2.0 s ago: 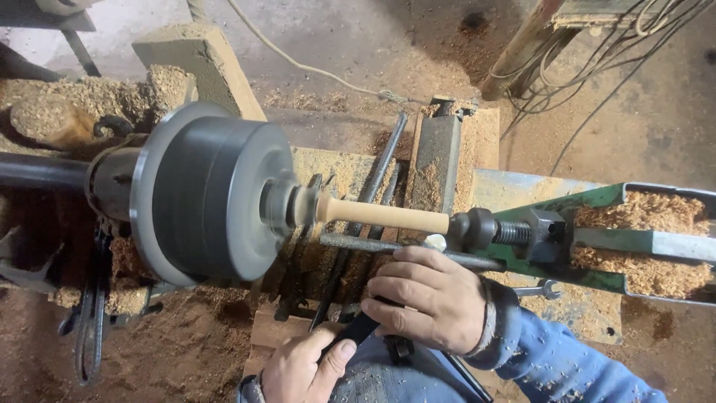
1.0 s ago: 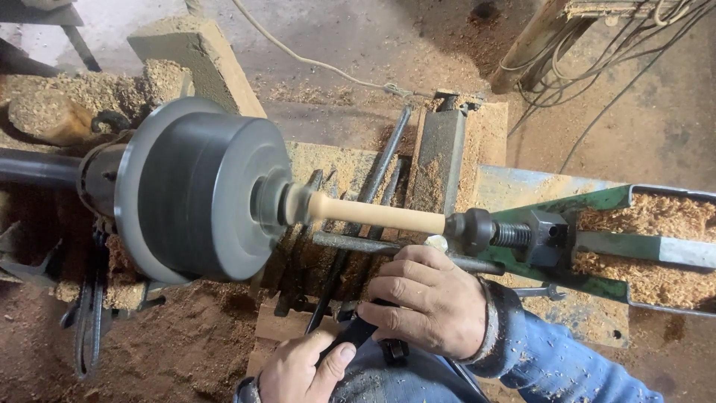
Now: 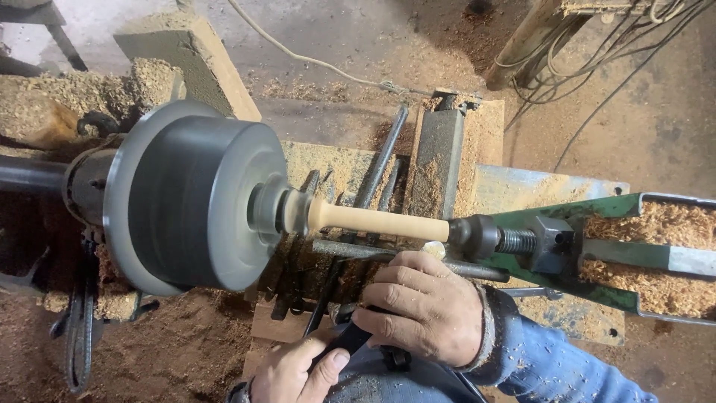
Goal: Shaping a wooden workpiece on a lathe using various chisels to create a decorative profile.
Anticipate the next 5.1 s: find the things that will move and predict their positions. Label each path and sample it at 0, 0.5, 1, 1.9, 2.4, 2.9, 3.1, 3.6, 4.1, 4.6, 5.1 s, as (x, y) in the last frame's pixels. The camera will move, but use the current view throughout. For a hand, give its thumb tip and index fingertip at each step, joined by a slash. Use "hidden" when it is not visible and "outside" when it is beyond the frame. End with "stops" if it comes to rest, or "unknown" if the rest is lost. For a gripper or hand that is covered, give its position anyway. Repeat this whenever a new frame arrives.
flat dark steel chisel: (357, 334) (340, 333) (332, 333) (347, 332) (351, 332) (337, 332) (343, 332) (344, 331) (326, 329) (315, 329) (306, 327)
left hand: (341, 351)/(343, 331) (331, 349)/(334, 338) (322, 347)/(326, 339) (333, 349)/(337, 334) (337, 347)/(339, 334) (328, 348)/(330, 337) (332, 347)/(335, 333) (333, 343)/(341, 330) (318, 343)/(326, 337) (308, 343)/(318, 334) (299, 342)/(311, 340)
right hand: (371, 341)/(355, 316) (350, 335)/(337, 313) (338, 326)/(326, 314) (357, 332)/(344, 313) (363, 334)/(350, 311) (346, 332)/(332, 314) (350, 329)/(338, 312) (349, 327)/(341, 310) (329, 327)/(321, 309) (313, 319)/(304, 306) (306, 318)/(291, 306)

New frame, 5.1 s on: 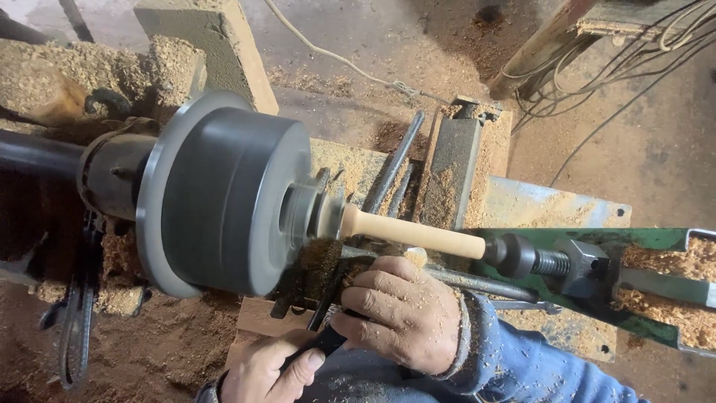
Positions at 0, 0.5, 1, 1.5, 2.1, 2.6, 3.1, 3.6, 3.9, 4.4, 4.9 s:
flat dark steel chisel: (332, 337) (322, 339) (330, 339) (354, 338) (378, 340) (384, 344) (380, 343) (368, 343) (371, 343) (374, 343) (354, 339)
left hand: (318, 349)/(326, 346) (310, 348)/(316, 349) (317, 350)/(322, 346) (339, 350)/(341, 336) (360, 350)/(356, 339) (363, 357)/(360, 342) (361, 356)/(359, 343) (347, 356)/(348, 347) (352, 353)/(352, 345) (353, 355)/(353, 344) (336, 353)/(338, 350)
right hand: (349, 333)/(330, 318) (331, 335)/(318, 321) (341, 337)/(326, 321) (379, 341)/(365, 321) (413, 343)/(397, 322) (411, 349)/(401, 324) (408, 350)/(397, 324) (396, 346)/(383, 324) (399, 348)/(387, 324) (405, 347)/(392, 323) (381, 341)/(366, 319)

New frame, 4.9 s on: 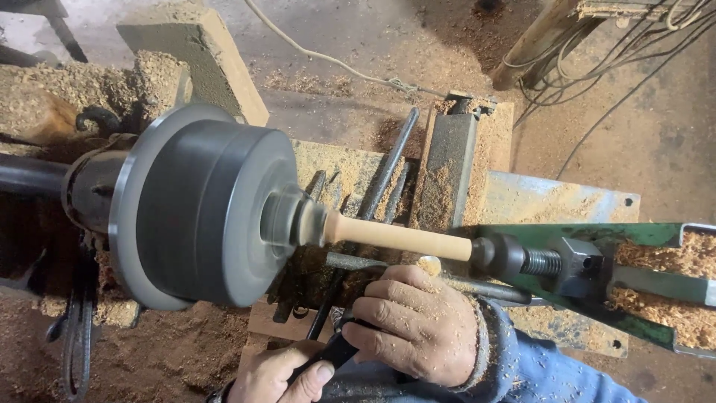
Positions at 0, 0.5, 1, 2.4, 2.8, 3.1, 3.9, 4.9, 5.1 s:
flat dark steel chisel: (341, 347) (319, 345) (303, 347) (445, 393) (444, 343) (434, 336) (416, 334) stops
left hand: (328, 360)/(332, 356) (307, 358)/(317, 344) (296, 359)/(308, 349) outside (421, 310)/(424, 334) (408, 298)/(412, 333) (385, 294)/(391, 333) (373, 290)/(365, 330) (378, 290)/(357, 330)
right hand: (357, 353)/(344, 329) (327, 340)/(313, 325) (305, 342)/(294, 329) outside (477, 399)/outside (461, 389)/outside (444, 390)/outside (438, 386)/outside (441, 390)/outside

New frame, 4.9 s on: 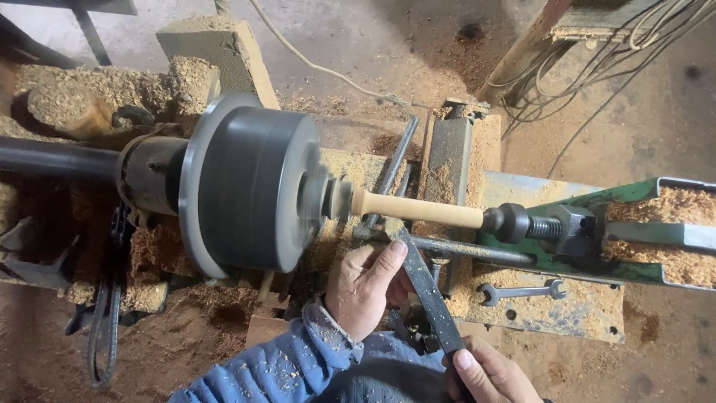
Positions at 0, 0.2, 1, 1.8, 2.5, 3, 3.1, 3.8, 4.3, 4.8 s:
flat dark steel chisel: (428, 293) (432, 293) (443, 296) (431, 293) (422, 290) (416, 289) (415, 289) (404, 292) (414, 297) (425, 297)
left hand: (400, 246)/(392, 286) (405, 245)/(386, 285) (421, 247)/(422, 288) (396, 245)/(399, 277) (383, 240)/(384, 278) (380, 239)/(387, 277) (376, 238)/(384, 278) (365, 243)/(376, 279) (379, 245)/(383, 288) (393, 249)/(402, 272)
right hand: (455, 349)/(447, 372) (458, 353)/(448, 374) (470, 356)/(465, 381) (460, 348)/(457, 369) (455, 345)/(449, 364) (453, 344)/(449, 369) (450, 344)/(447, 369) (434, 347)/(426, 368) (438, 350)/(430, 373) (450, 353)/(443, 378)

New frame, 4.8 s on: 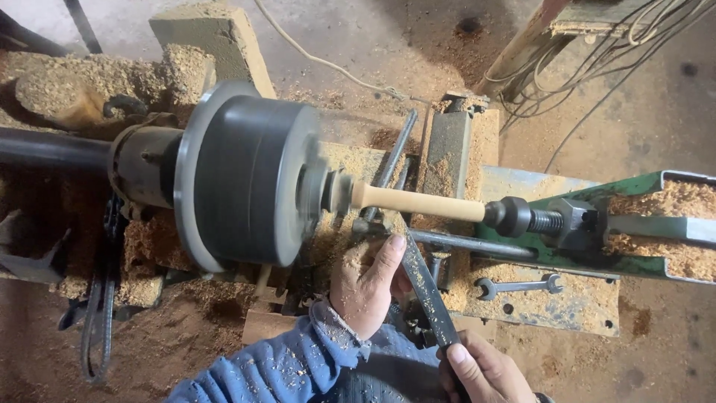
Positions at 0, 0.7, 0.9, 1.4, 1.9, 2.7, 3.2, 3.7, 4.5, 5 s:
flat dark steel chisel: (426, 290) (443, 293) (445, 293) (454, 294) (441, 291) (432, 288) (449, 292) (465, 295) (430, 288) (424, 287)
left hand: (395, 241)/(404, 264) (416, 243)/(423, 262) (419, 243)/(423, 264) (432, 246)/(430, 277) (418, 242)/(411, 277) (406, 240)/(406, 274) (428, 244)/(422, 280) (449, 250)/(439, 293) (404, 241)/(405, 275) (394, 240)/(395, 277)
right hand: (451, 346)/(443, 371) (465, 349)/(460, 373) (469, 350)/(464, 375) (474, 351)/(468, 375) (466, 347)/(460, 372) (458, 345)/(454, 368) (472, 350)/(466, 374) (486, 352)/(479, 378) (459, 342)/(450, 362) (454, 342)/(448, 362)

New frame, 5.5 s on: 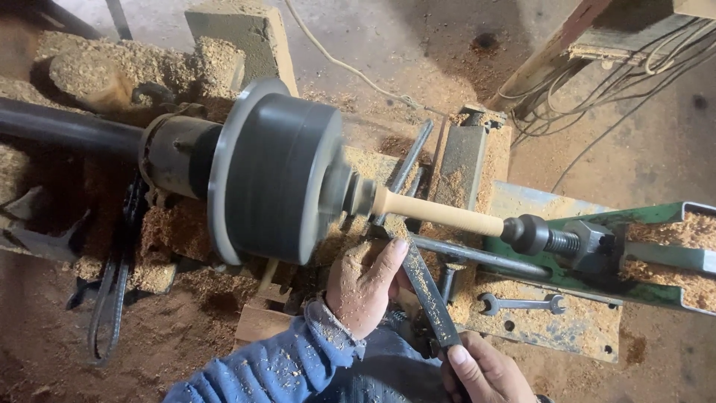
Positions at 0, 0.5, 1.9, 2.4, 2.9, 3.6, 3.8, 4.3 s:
flat dark steel chisel: (427, 292) (424, 291) (488, 393) (541, 393) (547, 333) (562, 341) stops
left hand: (400, 245)/(402, 274) (399, 242)/(399, 282) (461, 385)/(469, 377) (421, 381)/(426, 389) (373, 395)/(377, 393) (325, 332)/(316, 316) (346, 284)/(342, 263) (349, 252)/(346, 241)
right hand: (452, 345)/(444, 368) (450, 348)/(443, 369) outside/(492, 388) (549, 401)/(548, 387) (581, 345)/(568, 329) (550, 391)/(557, 375) outside/(548, 388) outside/(551, 394)

